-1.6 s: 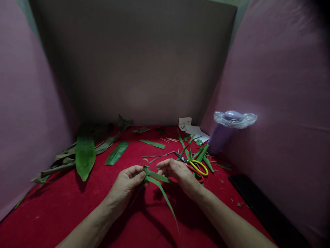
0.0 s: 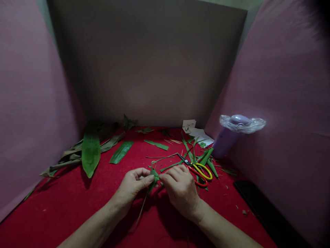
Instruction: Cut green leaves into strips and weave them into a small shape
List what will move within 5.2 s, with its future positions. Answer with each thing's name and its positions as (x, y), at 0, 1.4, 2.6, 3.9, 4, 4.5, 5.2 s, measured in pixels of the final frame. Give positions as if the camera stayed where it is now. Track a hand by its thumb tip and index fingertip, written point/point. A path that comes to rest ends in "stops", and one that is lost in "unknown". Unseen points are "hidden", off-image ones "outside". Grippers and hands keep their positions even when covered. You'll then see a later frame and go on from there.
partly woven green leaf strip: (155, 178) (155, 182) (154, 182) (159, 195) (159, 195) (153, 175) (145, 169)
left hand: (155, 178)/(151, 179) (160, 185)/(155, 189) (154, 182)/(149, 187) (158, 195)/(155, 199) (158, 196)/(155, 200) (152, 176)/(149, 181) (146, 169)/(144, 175)

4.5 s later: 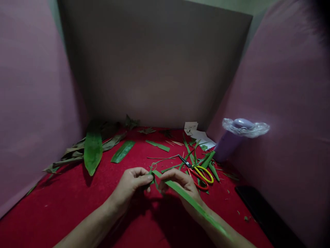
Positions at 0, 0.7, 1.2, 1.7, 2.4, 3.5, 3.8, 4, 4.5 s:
partly woven green leaf strip: (154, 176) (147, 169) (153, 179) (157, 180) (149, 176) (155, 184) (154, 180) (153, 178) (151, 173)
left hand: (154, 176)/(150, 182) (148, 169)/(145, 175) (157, 180)/(152, 185) (159, 185)/(155, 188) (151, 176)/(148, 182) (153, 188)/(154, 193) (155, 183)/(152, 186) (154, 180)/(150, 184) (152, 176)/(149, 180)
right hand: (166, 182)/(162, 180) (162, 179)/(160, 184) (163, 179)/(163, 179) (169, 176)/(168, 172) (172, 176)/(164, 171) (167, 174)/(168, 173) (163, 178)/(163, 179) (164, 183)/(158, 179) (168, 177)/(163, 175)

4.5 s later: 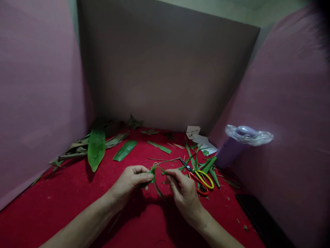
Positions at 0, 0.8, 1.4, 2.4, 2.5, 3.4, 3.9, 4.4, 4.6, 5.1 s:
partly woven green leaf strip: (153, 173) (160, 178) (156, 175) (158, 179) stops
left hand: (154, 176)/(151, 180) (161, 185)/(157, 187) (156, 177)/(152, 180) (159, 183)/(155, 186) (160, 185)/(156, 187) stops
right hand: (170, 178)/(165, 175) (164, 178)/(166, 184) (168, 171)/(170, 177) (166, 176)/(164, 183) (167, 175)/(166, 181) (163, 178)/(165, 187) (164, 180)/(164, 186) (164, 179)/(168, 184) (165, 178)/(168, 182) (161, 182)/(164, 186)

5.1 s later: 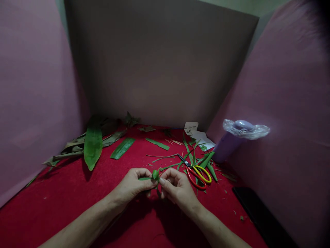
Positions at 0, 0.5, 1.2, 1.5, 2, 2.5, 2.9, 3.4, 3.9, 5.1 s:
partly woven green leaf strip: (155, 176) (154, 178) (158, 178) (158, 180) (156, 190) (160, 198) (159, 188) (161, 182) (158, 175) (156, 174)
left hand: (159, 180)/(153, 185) (157, 181)/(150, 185) (160, 184)/(153, 186) (157, 185)/(152, 187) (153, 197)/(151, 195) (156, 203)/(154, 200) (156, 194)/(152, 192) (162, 188)/(165, 173) (157, 179)/(158, 167) (157, 176)/(157, 165)
right hand: (159, 178)/(162, 182) (164, 179)/(162, 175) (167, 174)/(164, 174) (165, 174)/(163, 175) (164, 183)/(159, 182) (164, 174)/(157, 186) (165, 174)/(158, 182) (169, 166)/(166, 175) (163, 173)/(163, 181) (163, 179)/(164, 180)

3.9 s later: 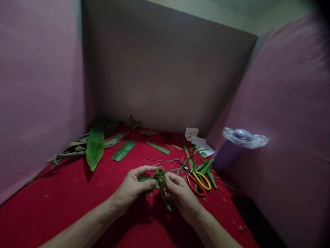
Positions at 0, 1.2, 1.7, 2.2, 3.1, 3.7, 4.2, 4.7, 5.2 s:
left hand: (159, 182)/(160, 171) (158, 180)/(159, 169) (157, 179)/(158, 167) (156, 176)/(155, 169) (157, 179)/(155, 173) (158, 181)/(157, 180) (161, 184)/(157, 184) (159, 184)/(157, 184) (159, 187)/(163, 184)
right hand: (164, 177)/(164, 185) (164, 183)/(165, 184) (163, 179)/(163, 186) (158, 190)/(163, 193) (160, 185)/(165, 188) (159, 182)/(165, 187) (158, 183)/(165, 189) (159, 182)/(164, 189) (164, 187)/(162, 189)

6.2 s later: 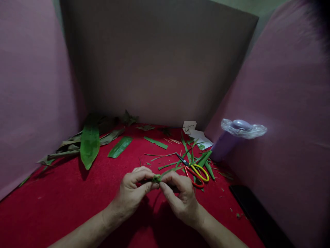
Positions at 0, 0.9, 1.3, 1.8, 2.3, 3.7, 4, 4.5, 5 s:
left hand: (159, 184)/(160, 182) (156, 176)/(152, 179) (158, 176)/(153, 180) (157, 176)/(156, 187) (156, 175)/(156, 184) (159, 179)/(153, 179) (158, 178)/(153, 176) (158, 179)/(154, 178) (157, 182)/(154, 180)
right hand: (162, 185)/(160, 189) (160, 179)/(163, 184) (161, 177)/(164, 183) (160, 173)/(164, 183) (159, 178)/(165, 182) (159, 175)/(164, 181) (160, 175)/(163, 180) (160, 175)/(164, 180) (159, 177)/(163, 183)

